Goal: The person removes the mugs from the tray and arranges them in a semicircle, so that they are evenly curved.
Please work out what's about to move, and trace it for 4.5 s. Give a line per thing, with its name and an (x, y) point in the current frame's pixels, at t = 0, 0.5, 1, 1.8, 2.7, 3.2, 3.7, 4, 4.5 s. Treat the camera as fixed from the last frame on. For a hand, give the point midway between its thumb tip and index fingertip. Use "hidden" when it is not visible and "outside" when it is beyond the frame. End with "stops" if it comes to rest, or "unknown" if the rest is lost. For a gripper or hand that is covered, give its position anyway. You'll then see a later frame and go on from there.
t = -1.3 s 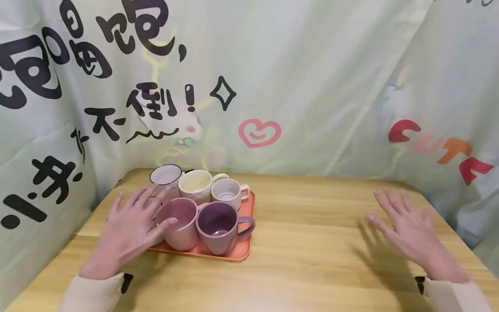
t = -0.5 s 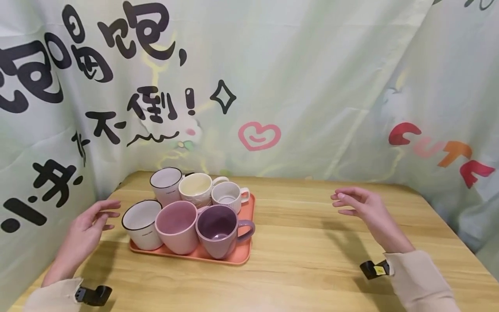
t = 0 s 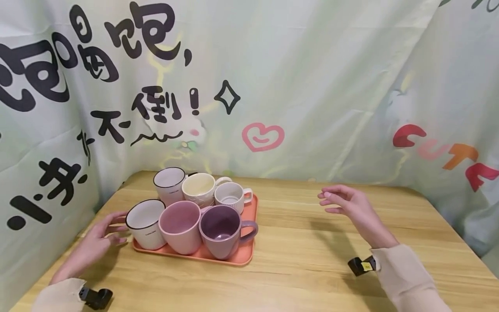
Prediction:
left hand: (127, 227) (138, 237) (141, 239) (145, 242) stops
right hand: (328, 192) (313, 188) (294, 188) (273, 193) (266, 203) (259, 212) (251, 219) (246, 222) (246, 226)

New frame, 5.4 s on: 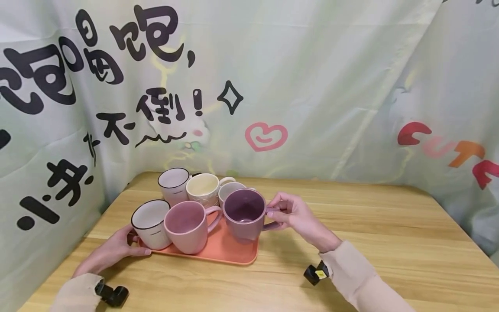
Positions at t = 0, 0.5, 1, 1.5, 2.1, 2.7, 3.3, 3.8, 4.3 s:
dark purple mug: (245, 215) (259, 216) (273, 224) (283, 227) (292, 226) (297, 226) (300, 227) (296, 228) (296, 228)
right hand: (271, 214) (286, 218) (299, 225) (309, 226) (319, 223) (318, 217) (316, 216) (314, 211) (310, 183)

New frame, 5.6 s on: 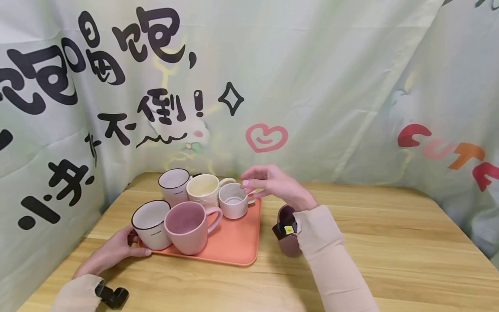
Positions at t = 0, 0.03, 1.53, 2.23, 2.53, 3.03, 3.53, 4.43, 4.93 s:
pink mug: (187, 228) (187, 228) (187, 228) (187, 227) (188, 228) (194, 214) (205, 202) (232, 190) (246, 185)
right hand: (245, 183) (244, 184) (216, 206) (209, 219) (208, 220) (217, 210) (229, 200) (256, 188) (270, 185)

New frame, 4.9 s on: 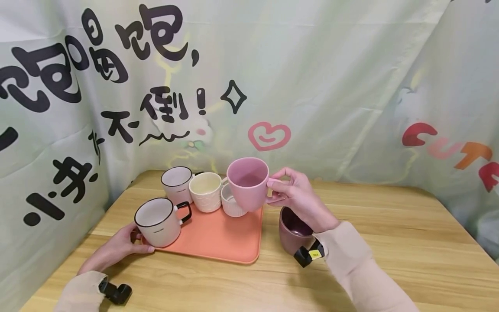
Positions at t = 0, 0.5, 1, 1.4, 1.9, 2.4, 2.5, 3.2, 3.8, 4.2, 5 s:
pink mug: (248, 184) (262, 180) (276, 179) (284, 178) (295, 179) (303, 181) (305, 182) (308, 190) (312, 193) (312, 194) (314, 198)
right hand: (272, 184) (287, 181) (300, 180) (309, 180) (319, 182) (326, 186) (328, 187) (333, 195) (335, 199) (335, 199) (338, 205)

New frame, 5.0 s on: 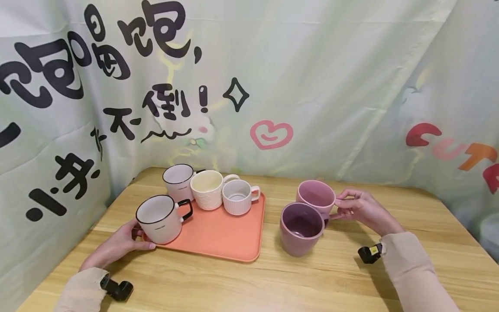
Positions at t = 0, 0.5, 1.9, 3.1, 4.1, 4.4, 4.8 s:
right hand: (340, 205) (339, 204) (326, 155) (264, 150) (229, 166) (216, 171) (210, 177)

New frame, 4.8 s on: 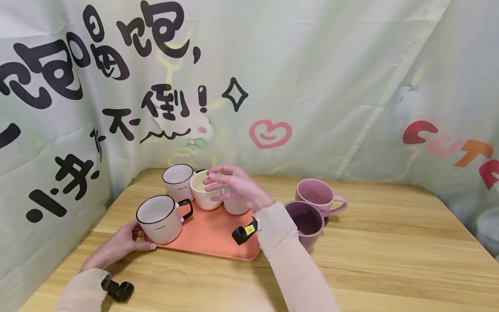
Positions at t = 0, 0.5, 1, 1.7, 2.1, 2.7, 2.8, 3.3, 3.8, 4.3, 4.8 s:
white mug with black rim and handle: (159, 220) (159, 220) (159, 220) (159, 220) (161, 220) (171, 215) (173, 214) (183, 200) (192, 191) (204, 181) (222, 169)
right hand: (210, 176) (202, 185) (195, 191) (189, 198) (181, 216) (191, 211) (193, 210) (205, 196) (215, 187) (226, 176) (246, 166)

